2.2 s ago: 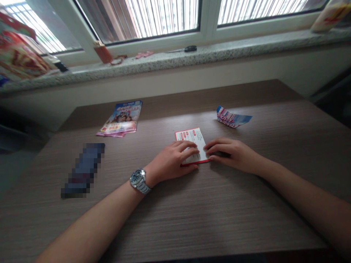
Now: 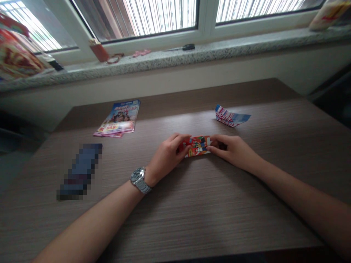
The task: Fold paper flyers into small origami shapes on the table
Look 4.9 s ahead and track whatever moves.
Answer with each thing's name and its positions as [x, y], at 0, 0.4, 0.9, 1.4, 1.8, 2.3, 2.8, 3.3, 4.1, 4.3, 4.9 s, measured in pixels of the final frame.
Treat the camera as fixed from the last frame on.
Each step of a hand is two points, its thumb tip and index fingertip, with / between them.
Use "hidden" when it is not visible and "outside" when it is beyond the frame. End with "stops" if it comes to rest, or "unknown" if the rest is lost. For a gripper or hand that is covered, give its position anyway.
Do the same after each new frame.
red and white paper flyer: [195, 146] [194, 147] [195, 149] [196, 151] [195, 150] [195, 150] [195, 150] [196, 151] [197, 161] [200, 164] [197, 161]
left hand: [189, 147]/[192, 139] [188, 147]/[189, 139] [190, 149]/[195, 143] [191, 149]/[193, 143] [189, 146]/[192, 143] [189, 146]/[193, 142] [189, 146]/[193, 142] [190, 147]/[193, 143] [197, 150]/[196, 152] [199, 152]/[197, 155] [194, 147]/[192, 148]
right hand: [208, 149]/[207, 146] [206, 145]/[202, 134] [205, 147]/[202, 141] [206, 149]/[206, 142] [205, 149]/[205, 140] [206, 143]/[207, 142] [206, 142]/[206, 143] [206, 142]/[206, 143] [205, 148]/[204, 150] stops

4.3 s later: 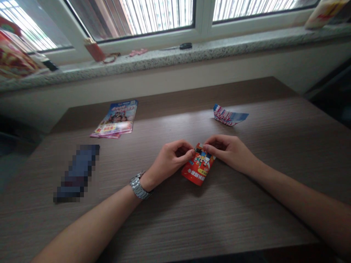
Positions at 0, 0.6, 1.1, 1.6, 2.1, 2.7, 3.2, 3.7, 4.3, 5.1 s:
red and white paper flyer: [199, 164] [195, 161] [196, 161] [195, 160] [198, 160] [200, 163] [198, 162] [199, 162] [202, 171] [197, 164]
left hand: [197, 153]/[195, 155] [192, 147]/[190, 148] [190, 147]/[189, 148] [190, 145]/[187, 147] [190, 145]/[187, 148] [192, 146]/[189, 150] [191, 145]/[189, 150] [190, 143]/[188, 150] [196, 150]/[196, 151] [191, 145]/[191, 150]
right hand: [203, 148]/[203, 150] [204, 147]/[202, 149] [205, 146]/[204, 150] [207, 145]/[204, 150] [205, 144]/[205, 150] [204, 147]/[203, 152] [203, 145]/[201, 154] [203, 149]/[200, 156] [202, 156]/[204, 164] [201, 155]/[201, 163]

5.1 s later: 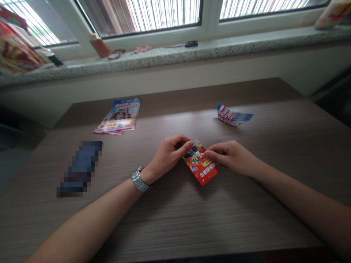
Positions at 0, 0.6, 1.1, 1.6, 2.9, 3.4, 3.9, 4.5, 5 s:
red and white paper flyer: [200, 163] [196, 158] [195, 156] [194, 161] [198, 158] stops
left hand: [195, 144]/[194, 149] [190, 140]/[190, 144] [188, 139]/[188, 143] [191, 145]/[191, 148] [201, 161]/[207, 150] stops
right hand: [204, 155]/[203, 162] [204, 157]/[204, 164] [204, 160]/[202, 163] [206, 152]/[201, 145] [208, 143]/[209, 144] [207, 145]/[210, 146] [207, 160]/[212, 161] [209, 164]/[212, 165] [208, 154]/[211, 155]

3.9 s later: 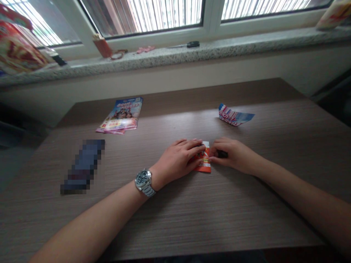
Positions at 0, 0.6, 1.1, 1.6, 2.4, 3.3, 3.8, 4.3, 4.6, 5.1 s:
red and white paper flyer: [199, 157] [198, 157] [199, 157] [198, 156] [198, 156] [195, 145] stops
left hand: [202, 160]/[208, 149] [202, 160]/[207, 149] [202, 160]/[208, 149] [201, 160]/[207, 149] [202, 160]/[207, 150] [203, 166]/[207, 153] [206, 171]/[211, 156] [207, 172]/[211, 157] [207, 172]/[211, 157] [206, 173]/[210, 155]
right hand: [209, 159]/[214, 160] [210, 163]/[213, 164] [210, 153]/[213, 154] [210, 174]/[214, 171] [213, 152]/[204, 148] [213, 151]/[208, 151] [212, 151]/[212, 152] [209, 141]/[210, 142] [208, 135]/[209, 137] [208, 139]/[210, 140]

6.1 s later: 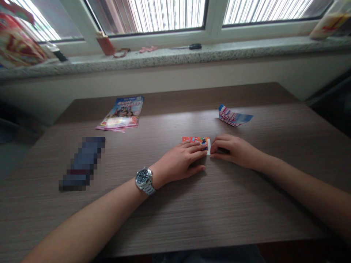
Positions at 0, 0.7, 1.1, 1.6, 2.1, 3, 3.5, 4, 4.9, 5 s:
red and white paper flyer: [197, 146] [197, 146] [197, 146] [198, 145] [198, 144] [201, 133] [202, 136] [198, 140] stops
left hand: [206, 168]/[211, 155] [205, 168]/[211, 154] [206, 168]/[211, 154] [205, 167]/[212, 155] [206, 167]/[211, 154] [201, 156]/[202, 144] [201, 158]/[203, 148] [200, 156]/[202, 145] [198, 150]/[202, 142] [198, 150]/[202, 141]
right hand: [212, 155]/[213, 156] [212, 154]/[213, 155] [213, 156]/[214, 157] [216, 148]/[211, 146] [215, 152]/[204, 143] [216, 151]/[205, 144] [215, 151]/[206, 148] [213, 155]/[202, 151] [215, 152]/[210, 152] [215, 154]/[208, 152]

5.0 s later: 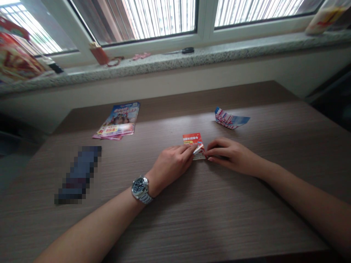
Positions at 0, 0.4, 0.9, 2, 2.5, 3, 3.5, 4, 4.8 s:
left hand: [194, 157]/[198, 147] [188, 158]/[200, 149] [184, 148]/[186, 145] [196, 164]/[198, 151] [199, 172]/[202, 160] [200, 175]/[205, 161] stops
right hand: [211, 160]/[205, 159] [211, 160]/[203, 159] [213, 160]/[205, 160] [215, 157]/[206, 156] [215, 152]/[211, 154] [209, 149]/[206, 149] [205, 148]/[205, 147] [209, 150]/[202, 149] [213, 163]/[201, 153]

